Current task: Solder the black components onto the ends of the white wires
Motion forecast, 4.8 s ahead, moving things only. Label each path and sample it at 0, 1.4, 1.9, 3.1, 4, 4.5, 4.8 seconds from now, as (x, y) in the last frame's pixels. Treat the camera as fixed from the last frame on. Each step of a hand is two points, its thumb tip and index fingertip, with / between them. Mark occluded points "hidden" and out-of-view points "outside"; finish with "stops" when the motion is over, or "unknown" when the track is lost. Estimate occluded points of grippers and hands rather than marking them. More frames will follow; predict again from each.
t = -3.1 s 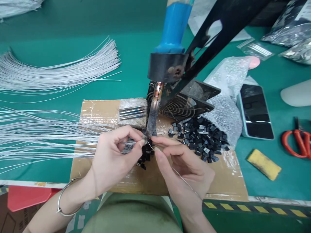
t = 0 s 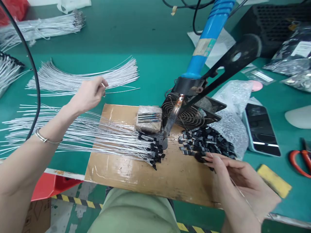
thin silver solder wire: (239, 190) (179, 185) (183, 173) (187, 172) stops
pair of white wires: (100, 86) (127, 156) (140, 157) (143, 155) stops
right hand: (213, 155)/(216, 161) (156, 165)/(159, 177) (172, 156)/(168, 165) (162, 157)/(159, 155) (164, 157)/(161, 162) (165, 156)/(161, 159) (165, 154)/(161, 158)

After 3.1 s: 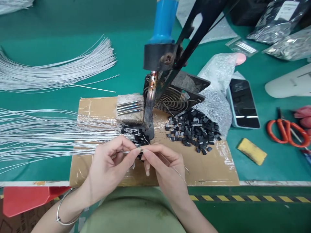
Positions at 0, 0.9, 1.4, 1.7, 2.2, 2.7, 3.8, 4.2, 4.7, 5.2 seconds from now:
thin silver solder wire: (170, 164) (171, 160) (170, 160) (170, 163) (168, 161) (169, 161) (167, 160) (196, 163) (194, 166) (193, 167)
right hand: (145, 151)/(141, 150) (146, 152)/(144, 158) (147, 150)/(144, 154) (146, 149)/(143, 153) (144, 151)/(142, 151) (145, 152)/(143, 153) (148, 150)/(142, 151) (172, 135)/(170, 134) (169, 135)/(169, 135) (168, 134)/(168, 137)

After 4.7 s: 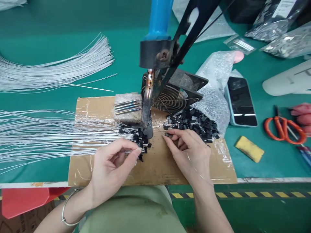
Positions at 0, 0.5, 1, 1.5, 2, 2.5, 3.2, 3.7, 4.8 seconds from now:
thin silver solder wire: (192, 164) (191, 165) (199, 159) (178, 161) (176, 163) (181, 172) (177, 166) (176, 161) (176, 159)
pair of white wires: (125, 151) (125, 151) (125, 149) (126, 153) (126, 152) (128, 148) (127, 140) (126, 135) (126, 135)
small black component: (167, 135) (165, 134) (167, 135) (146, 148) (145, 148) (145, 146) (145, 137) (144, 131) (145, 131)
left hand: (136, 150)/(138, 154) (136, 149)/(139, 153) (135, 147)/(136, 151) (140, 150)/(142, 157) (141, 149)/(143, 157) (140, 146)/(141, 153) (140, 138)/(140, 144) (138, 133)/(139, 137) (137, 132)/(140, 138)
right hand: (167, 134)/(167, 134) (166, 133)/(166, 136) (168, 139)/(169, 136) (149, 147)/(146, 145) (148, 148)/(144, 146) (167, 147)/(155, 131) (157, 148)/(160, 158) (156, 140)/(160, 152) (156, 139)/(159, 151)

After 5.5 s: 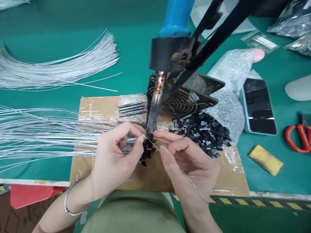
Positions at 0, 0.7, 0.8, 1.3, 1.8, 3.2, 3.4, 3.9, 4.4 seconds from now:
thin silver solder wire: (182, 171) (181, 171) (181, 171) (181, 171) (179, 170) (175, 176) stops
right hand: (161, 148)/(164, 160) (160, 147)/(163, 159) (160, 147)/(163, 159) (160, 146)/(163, 158) (159, 146)/(162, 157) (155, 149)/(156, 156) stops

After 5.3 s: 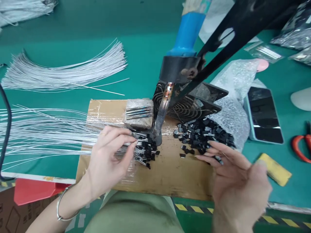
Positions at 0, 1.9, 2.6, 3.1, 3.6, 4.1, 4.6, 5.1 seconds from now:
thin silver solder wire: (238, 178) (232, 171) (183, 183) (178, 175) (182, 178) (181, 173) (181, 174) (191, 171)
pair of white wires: (95, 87) hidden (119, 155) (129, 158) (137, 159) (144, 160) (143, 162) (137, 157)
right hand: (262, 159)/(214, 149) (231, 155)/(198, 153) (153, 165)/(155, 174) (158, 164)/(158, 175) (160, 163)/(161, 175) (163, 162)/(162, 175) (163, 163)/(162, 174) (168, 153)/(164, 160)

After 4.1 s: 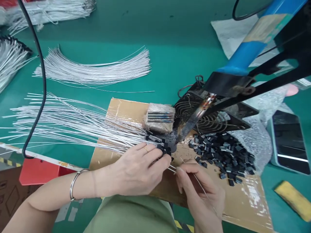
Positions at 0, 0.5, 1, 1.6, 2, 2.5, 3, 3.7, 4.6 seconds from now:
thin silver solder wire: (198, 181) (198, 183) (209, 181) (202, 179) (202, 178) (202, 176) (200, 176) (202, 175) (200, 176)
pair of white wires: (158, 162) (157, 164) (153, 158) (154, 156) stops
left hand: (163, 166)/(167, 163) (168, 168)/(167, 176) (166, 158)/(166, 166) (169, 157)/(167, 164) (168, 157)/(166, 166) (167, 158)/(165, 168) (165, 156)/(164, 165) (164, 156)/(165, 163) (164, 155)/(166, 163)
right hand: (179, 167)/(176, 180) (179, 168)/(177, 179) (186, 159)/(180, 166) (175, 160)/(174, 156) (176, 161)/(173, 159) (179, 161)/(172, 162) (178, 159)/(172, 161) (179, 158)/(173, 162) (175, 160)/(173, 159)

